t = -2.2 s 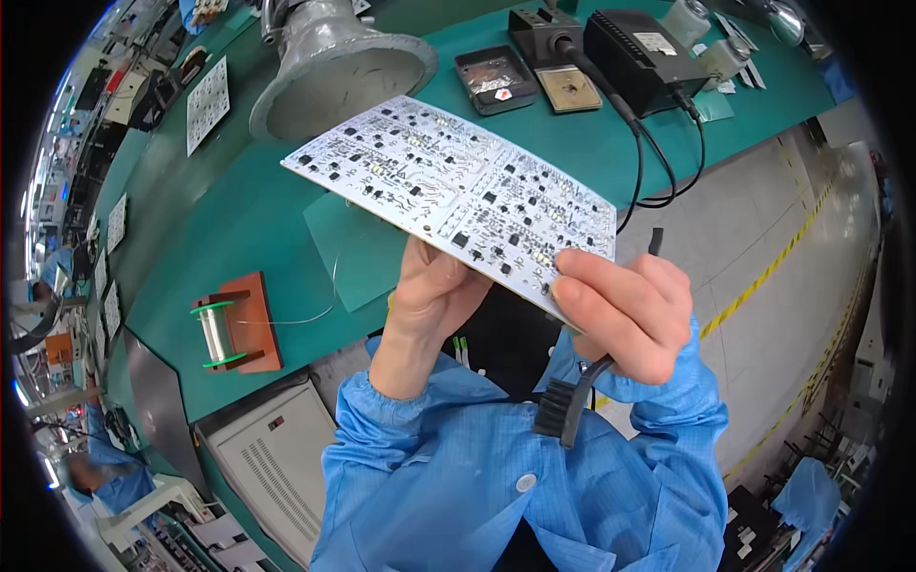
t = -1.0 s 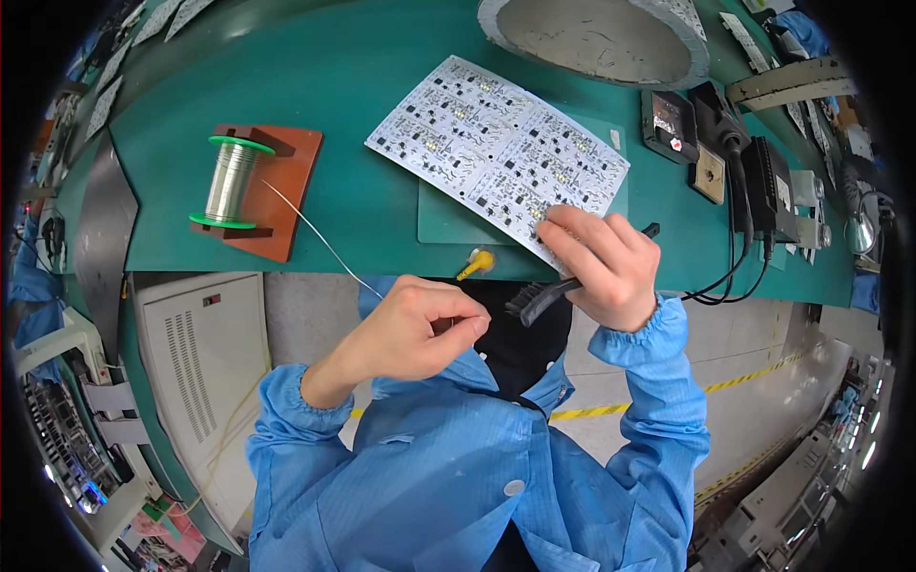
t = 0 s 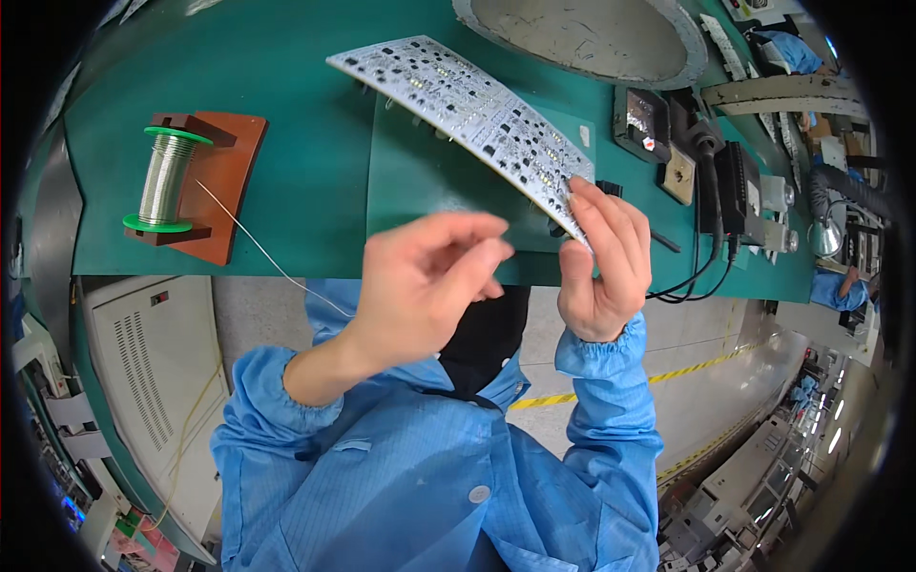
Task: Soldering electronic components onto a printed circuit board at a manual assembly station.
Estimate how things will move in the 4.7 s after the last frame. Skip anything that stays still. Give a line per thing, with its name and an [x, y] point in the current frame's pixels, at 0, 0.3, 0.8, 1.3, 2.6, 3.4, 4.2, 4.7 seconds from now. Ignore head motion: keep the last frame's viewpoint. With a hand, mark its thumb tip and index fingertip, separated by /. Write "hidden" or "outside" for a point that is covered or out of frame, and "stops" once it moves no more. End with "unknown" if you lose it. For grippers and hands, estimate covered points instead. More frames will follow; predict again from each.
white printed circuit board panel: [484, 122] [480, 114] [457, 180] [461, 211] stops
soldering iron with black handle: [707, 154] [707, 154] [707, 154] [707, 154] [551, 368] [547, 375] stops
left hand: [494, 251]/[500, 229] [530, 212]/[535, 209] [495, 276]/[505, 269] [494, 307]/[504, 305] [494, 310]/[504, 301] stops
right hand: [558, 234]/[577, 197] [559, 236]/[578, 199] [518, 299]/[531, 263] [719, 237]/[704, 210] [554, 410]/[565, 387] [549, 407]/[550, 397] stops

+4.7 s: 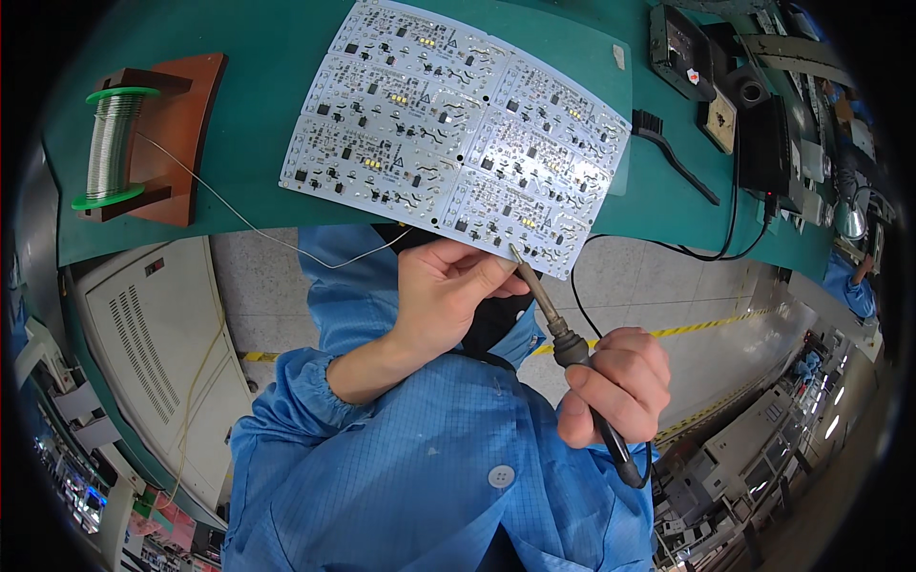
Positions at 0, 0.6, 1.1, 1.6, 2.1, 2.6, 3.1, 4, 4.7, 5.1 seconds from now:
white printed circuit board panel: [468, 134] [468, 132] [474, 129] [462, 95] [462, 89] [461, 94] [461, 94] [453, 91] [465, 13] [739, 243]
soldering iron with black handle: [572, 350] [581, 248] [614, 240] [602, 192] [580, 185] [617, 252] [592, 290] [723, 195] [648, 210] [867, 327]
strand of solder wire: [261, 232] [261, 232] [261, 232] [253, 227] [239, 222] [284, 195] [284, 185] [214, 227] stops
left hand: [505, 258]/[518, 244] [506, 258]/[512, 240] [525, 255]/[528, 231] [396, 265]/[394, 247] [395, 288]/[404, 279] [456, 232]/[464, 225] [460, 215]/[471, 214] [302, 103]/[277, 96] [182, 65]/[141, 169] [770, 400]/[793, 431]
right hand: [568, 384]/[573, 374] [546, 274]/[572, 263] [560, 259]/[614, 262] [554, 218]/[588, 212] [539, 220]/[574, 204] [590, 317]/[619, 279] [586, 329]/[598, 312] [700, 165]/[732, 137] [537, 264]/[618, 233] [702, 313]/[819, 367]

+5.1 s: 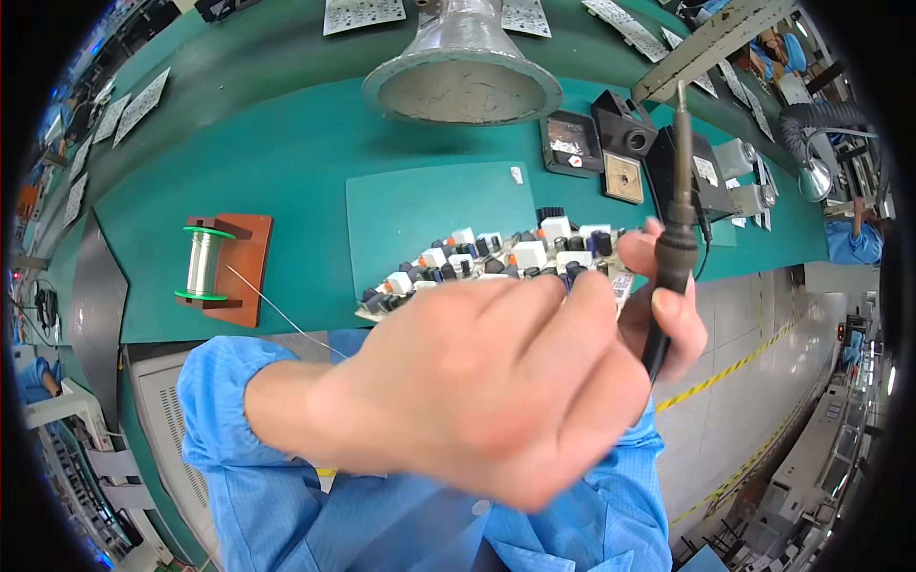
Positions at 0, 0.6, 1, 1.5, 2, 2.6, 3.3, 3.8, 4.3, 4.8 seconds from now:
white printed circuit board panel: [501, 265] [540, 275] [522, 285] [520, 291] [520, 288] [538, 302] [536, 295] [529, 293] [470, 296] [401, 214]
soldering iron with black handle: [677, 250] [676, 267] [672, 272] [692, 284] [688, 282] [713, 298] [696, 296] [698, 287] [679, 287] [666, 177]
left hand: [592, 340]/[575, 337] [417, 269]/[436, 226] [415, 278]/[425, 241] [408, 276]/[414, 239] [407, 280]/[407, 239] [377, 322]/[409, 246] [434, 276]/[439, 270] [404, 208]/[409, 209] [332, 259]/[385, 222] [255, 267]/[280, 194]
right hand: [566, 319]/[656, 306] [630, 305]/[663, 290] [655, 313]/[656, 306] [676, 330]/[678, 312] [656, 329]/[661, 309] [688, 342]/[677, 298] [662, 333]/[654, 289] [659, 321]/[664, 311] [648, 307]/[658, 279] [681, 170]/[672, 170]

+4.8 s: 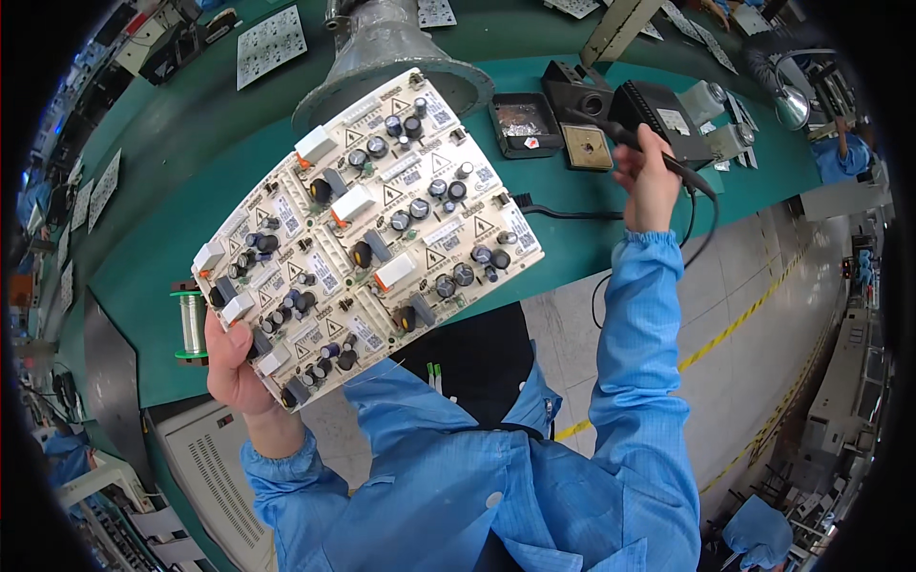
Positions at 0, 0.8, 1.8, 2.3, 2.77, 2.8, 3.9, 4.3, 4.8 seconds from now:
white printed circuit board panel: [358, 243] [353, 232] [675, 190] [713, 213] [726, 216] [727, 214] [738, 224] [732, 243] [712, 236]
black cleaning brush: [561, 213] [561, 213] [655, 325] [675, 307] [673, 289] [672, 295] [693, 322] [695, 338] [737, 365]
soldering iron with black handle: [630, 139] [593, 104] hidden hidden hidden hidden hidden hidden hidden
left hand: [230, 328]/[238, 255] [229, 343]/[230, 254] [610, 181]/[618, 127] [680, 198]/[687, 157] [695, 216]/[712, 157] [698, 215]/[714, 157] [715, 210]/[726, 176] [713, 202]/[714, 185] [685, 211]/[691, 182]
right hand: [644, 128]/[635, 130] [612, 116]/[594, 109] [625, 344]/[652, 313] [653, 334]/[672, 299] [656, 318]/[669, 289] [656, 317]/[667, 289] [670, 333]/[688, 306] [676, 352]/[689, 330] [728, 379]/[739, 341]

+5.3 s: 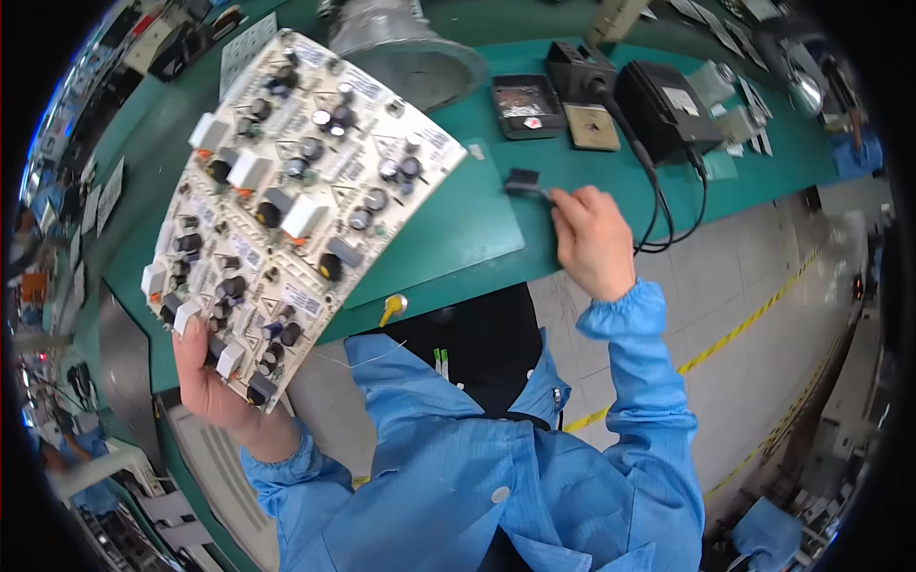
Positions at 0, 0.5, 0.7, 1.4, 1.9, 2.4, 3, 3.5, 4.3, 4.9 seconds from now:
white printed circuit board panel: [279, 214] [431, 242] [436, 243] [423, 231] [430, 239] [431, 235] [411, 265] [349, 282] [548, 251] [657, 232]
black cleaning brush: [548, 193] hidden hidden hidden hidden hidden hidden [548, 185] [559, 251] [628, 225]
left hand: [187, 326]/[191, 271] [348, 254]/[370, 225] [325, 234]/[370, 229] [359, 369]/[315, 307] [370, 369]/[334, 320] [370, 368]/[334, 326] [356, 412]/[299, 299] [214, 301]/[251, 207] [529, 119]/[550, 127] [691, 142]/[665, 128]
right hand: [568, 215]/[558, 194] [560, 229]/[579, 196] [574, 226]/[595, 194] [594, 246]/[624, 219] [580, 248]/[617, 227] [575, 244]/[604, 222] [546, 264]/[586, 224] [569, 253]/[583, 198] [603, 304]/[601, 265] [652, 292]/[661, 251]

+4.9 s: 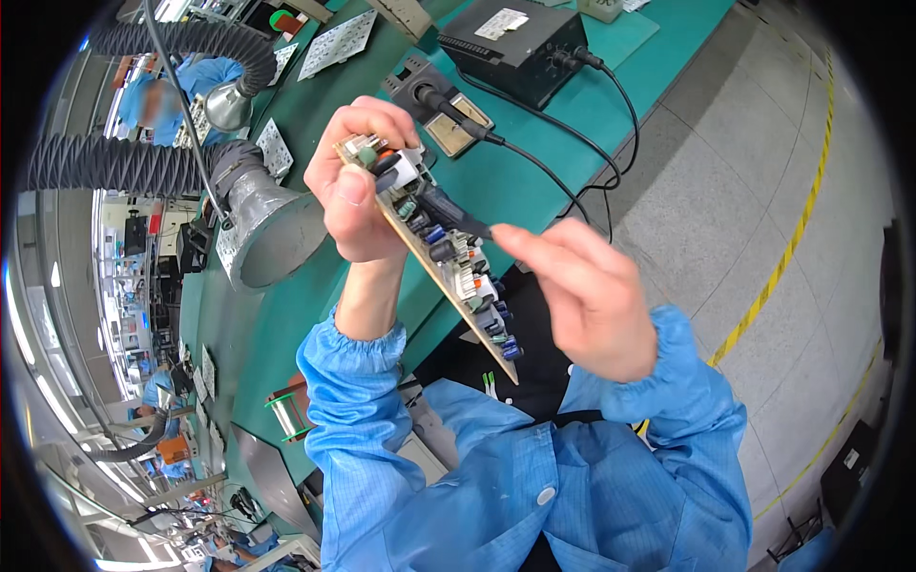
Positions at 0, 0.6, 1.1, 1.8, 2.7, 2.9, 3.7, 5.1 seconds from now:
white printed circuit board panel: [441, 250] [426, 258] [419, 253] [436, 284] [452, 284] [456, 280] [459, 281] [441, 286]
black cleaning brush: [479, 229] [493, 249] [493, 263] [489, 230] [526, 186] [515, 217] [530, 250] [528, 257]
left hand: [353, 178]/[401, 137] [323, 183]/[391, 147] [309, 180]/[388, 145] [376, 123]/[468, 154] [384, 129]/[476, 151] [393, 127]/[483, 146] [392, 149]/[473, 158] [352, 190]/[447, 163]
right hand: [561, 270]/[509, 238] [576, 276]/[529, 253] [578, 280]/[535, 263] [571, 232]/[547, 200] [570, 220]/[559, 192] [567, 234]/[556, 207] [575, 252]/[560, 228] [571, 262]/[563, 232]

